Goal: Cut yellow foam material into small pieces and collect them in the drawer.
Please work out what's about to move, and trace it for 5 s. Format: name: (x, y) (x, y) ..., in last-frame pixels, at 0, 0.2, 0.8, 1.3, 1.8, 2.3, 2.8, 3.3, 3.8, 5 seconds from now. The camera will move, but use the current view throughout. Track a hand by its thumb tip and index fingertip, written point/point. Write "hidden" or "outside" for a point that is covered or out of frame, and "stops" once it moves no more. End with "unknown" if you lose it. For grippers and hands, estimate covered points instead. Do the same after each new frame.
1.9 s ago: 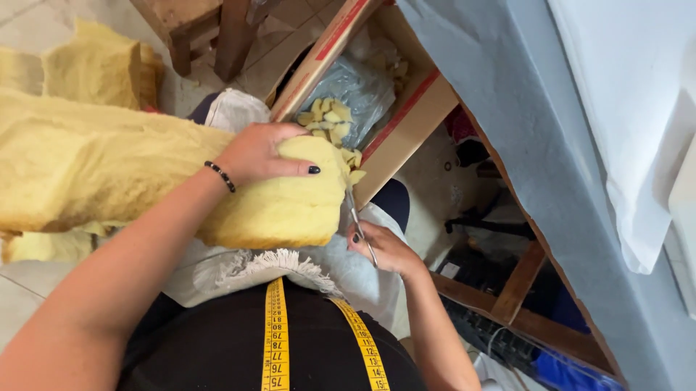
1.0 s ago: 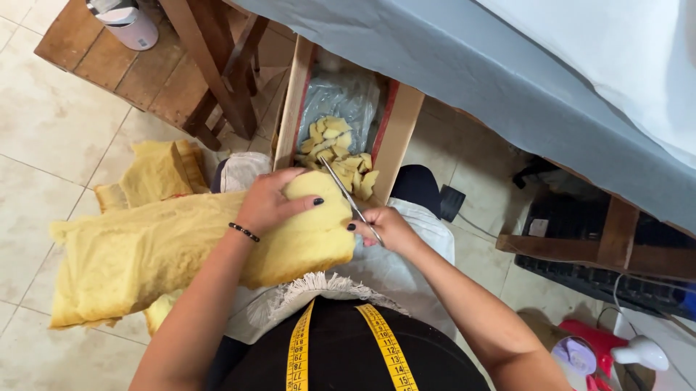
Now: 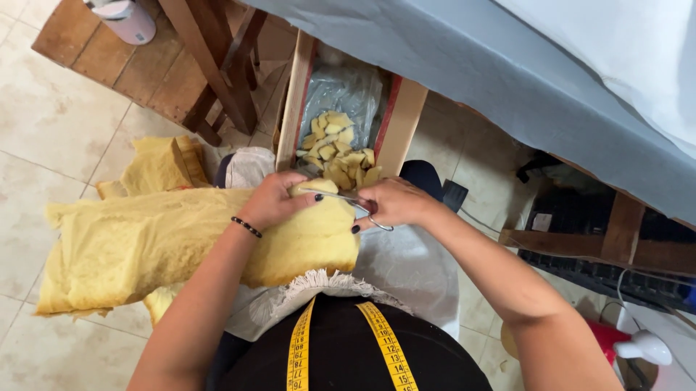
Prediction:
long yellow foam sheet: (196, 243) (194, 246) (199, 245) (192, 244) (198, 243) (197, 239) (185, 234) (183, 235) (188, 238) (194, 239)
metal scissors: (352, 202) (350, 198) (372, 201) (347, 200) (380, 189) (374, 218) (366, 215) (359, 208) (377, 197) (354, 218)
left hand: (319, 203)/(313, 196) (316, 202)/(312, 192) (316, 207)/(315, 190) (320, 201)/(314, 192) (329, 208)/(312, 187) (328, 225)/(315, 184) (330, 218)/(303, 163) (333, 219)/(294, 136) (333, 231)/(323, 162) (326, 213)/(319, 187)
right hand: (354, 231)/(369, 213) (359, 223)/(378, 214) (372, 227)/(394, 212) (358, 219)/(379, 213) (394, 218)/(393, 200) (378, 236)/(381, 238) (366, 236)/(381, 235) (358, 232)/(373, 229) (377, 226)/(385, 223) (350, 246)/(366, 234)

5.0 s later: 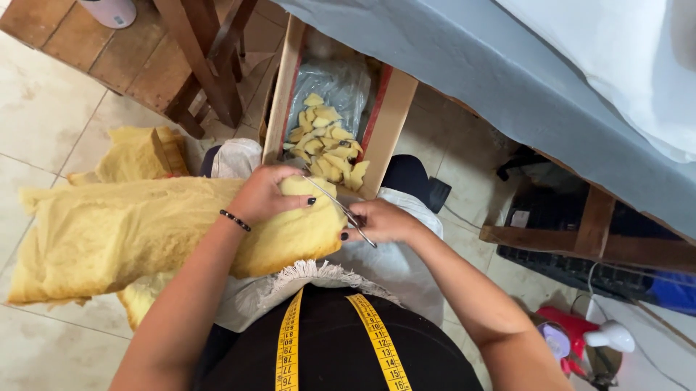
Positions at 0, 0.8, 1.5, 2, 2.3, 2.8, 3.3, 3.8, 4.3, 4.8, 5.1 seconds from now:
long yellow foam sheet: (179, 230) (184, 227) (188, 225) (173, 241) (186, 247) (173, 252) (178, 252) (177, 251) (177, 252) stops
metal scissors: (344, 211) (339, 207) (342, 184) (339, 176) (362, 181) (346, 190) (355, 185) (353, 185) (359, 185) (353, 190) (373, 188)
left hand: (316, 205)/(309, 180) (316, 203)/(310, 183) (287, 176)/(265, 148) (300, 208)/(302, 172) (290, 196)/(303, 158) (306, 201)/(313, 178) (314, 183)/(316, 171) (313, 188)/(315, 168) (319, 205)/(310, 163) stops
right hand: (339, 238)/(355, 227) (341, 231)/(358, 230) (317, 211)/(321, 214) (313, 205)/(317, 203) (352, 219)/(359, 201) (349, 224)/(365, 199) (354, 213)/(370, 205) (355, 211)/(376, 206) (372, 221)/(382, 191) (358, 212)/(378, 198) (372, 218)/(388, 207)

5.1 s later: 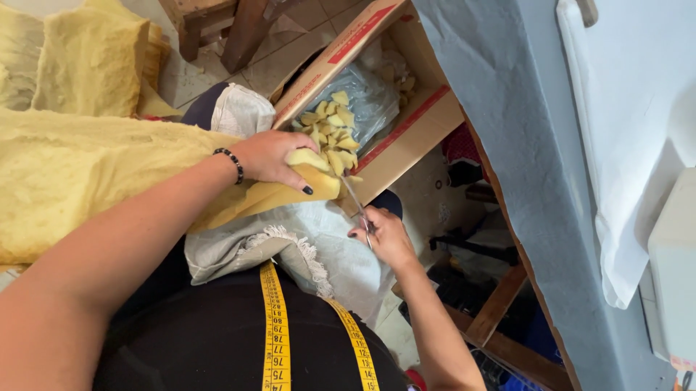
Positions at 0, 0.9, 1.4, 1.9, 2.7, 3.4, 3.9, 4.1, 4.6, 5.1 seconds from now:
long yellow foam sheet: (125, 171) (132, 166) (127, 161) (127, 167) (132, 169) (132, 171) (171, 175) (164, 175) (157, 182) (157, 179)
metal scissors: (358, 205) (349, 197) (343, 205) (339, 201) (335, 201) (329, 195) (353, 213) (343, 218) (324, 215) (321, 212)
left hand: (310, 194)/(315, 154) (309, 189)/(317, 157) (309, 179)/(321, 156) (310, 170)/(321, 149) (312, 176)/(324, 149) (306, 180)/(317, 148) (296, 190)/(316, 151) (303, 182)/(307, 150) stops
right hand: (345, 233)/(362, 229) (338, 223)/(356, 225) (328, 230)/(347, 205) (325, 228)/(343, 232) (319, 225)/(332, 233) (319, 219)/(340, 226) (339, 228)/(346, 229) (330, 244)/(342, 239) (311, 237)/(327, 241) (308, 235)/(314, 231)

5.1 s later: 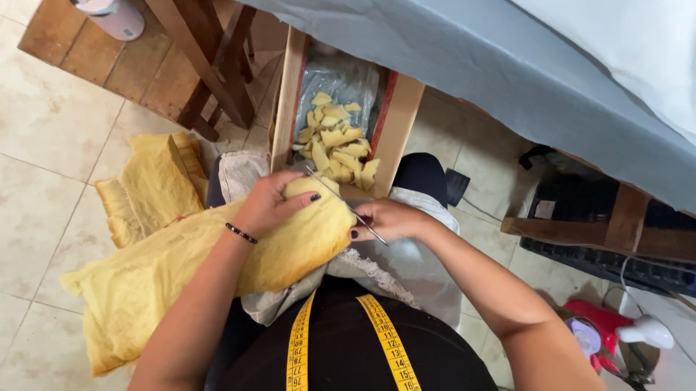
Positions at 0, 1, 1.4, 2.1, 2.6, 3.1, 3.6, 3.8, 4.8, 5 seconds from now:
long yellow foam sheet: (201, 261) (213, 256) (217, 251) (219, 251) (227, 248) (211, 240) (199, 233) stops
metal scissors: (351, 211) (347, 213) (356, 216) (349, 202) (383, 197) (382, 204) (387, 203) (372, 202) (378, 197) (394, 190)
left hand: (317, 197)/(311, 179) (317, 194)/(316, 181) (327, 199)/(328, 185) (326, 195)/(325, 180) (307, 201)/(296, 174) (337, 193)/(336, 172) (338, 187)/(338, 171) (344, 196)/(342, 183) (339, 193)/(342, 182) (338, 192)/(335, 182)
right hand: (348, 237)/(356, 229) (346, 246)/(358, 241) (359, 243)/(362, 231) (350, 227)/(361, 225) (389, 223)/(391, 200) (379, 237)/(394, 215) (381, 229)/(399, 228) (369, 232)/(377, 223) (375, 224)/(386, 222) (391, 216)/(400, 215)

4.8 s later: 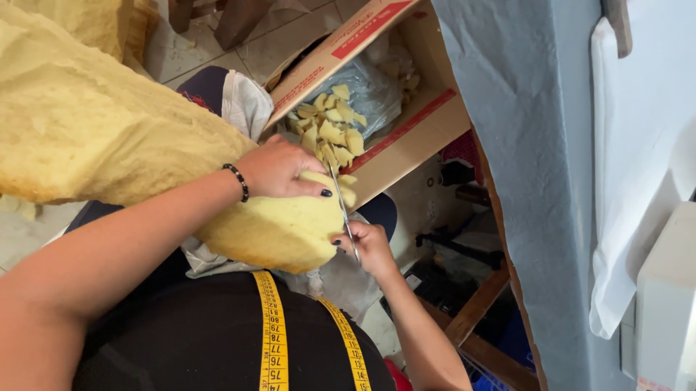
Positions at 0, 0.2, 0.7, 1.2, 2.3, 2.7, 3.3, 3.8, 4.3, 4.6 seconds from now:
long yellow foam sheet: (141, 139) (138, 138) (155, 160) (96, 157) (191, 170) (135, 149) (130, 149) (133, 143) (130, 141) (121, 136)
metal scissors: (345, 215) (358, 216) (365, 223) (318, 187) (357, 236) (336, 217) (332, 211) (332, 207) (344, 217) (331, 210)
left hand: (322, 193)/(324, 183) (322, 191)/(317, 177) (318, 187)/(312, 157) (301, 194)/(303, 192) (310, 204)/(333, 175) (291, 199)/(314, 184) (311, 193)/(302, 181) (309, 199)/(306, 181) (304, 222)/(311, 186) (302, 219)/(311, 182)
right hand: (327, 238)/(336, 240) (342, 237)/(348, 240) (354, 250)/(328, 227) (286, 185)/(282, 192) (343, 256)/(349, 239) (328, 253)/(348, 227) (323, 235)/(346, 235) (321, 228)/(343, 228) (340, 252)/(362, 229) (325, 236)/(351, 221)

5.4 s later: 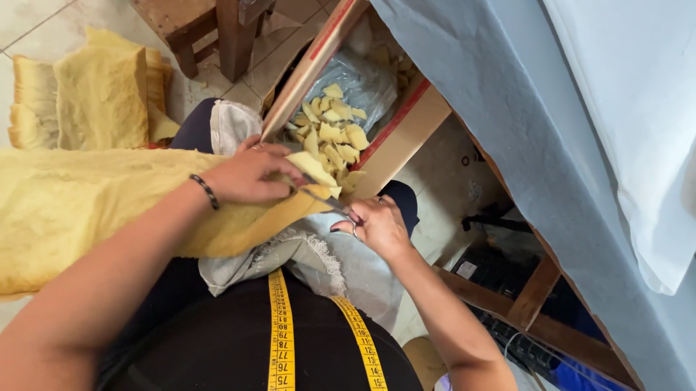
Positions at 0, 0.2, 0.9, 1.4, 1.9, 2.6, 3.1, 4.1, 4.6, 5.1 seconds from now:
long yellow foam sheet: (136, 206) (141, 208) (131, 206) (140, 207) (138, 208) (148, 209) (132, 209) (141, 207) (140, 208) (165, 209)
metal scissors: (336, 207) (334, 209) (360, 211) (332, 197) (324, 196) (361, 219) (320, 221) (322, 219) (325, 210) (358, 213)
left hand: (293, 195)/(303, 187) (302, 220)/(302, 182) (287, 198)/(298, 183) (288, 188)/(285, 180) (288, 194)/(279, 188) (285, 198)/(288, 174) (277, 227)/(298, 199) (279, 227)/(292, 196) (277, 219)/(295, 186) (299, 194)/(307, 158)
right hand: (334, 229)/(359, 223) (331, 232)/(354, 230) (347, 243)/(365, 222) (330, 225)/(355, 219) (325, 224)/(351, 213) (344, 230)/(356, 228) (309, 246)/(324, 245) (308, 238)/(326, 233) (315, 233)/(325, 240) (358, 247)/(360, 242)

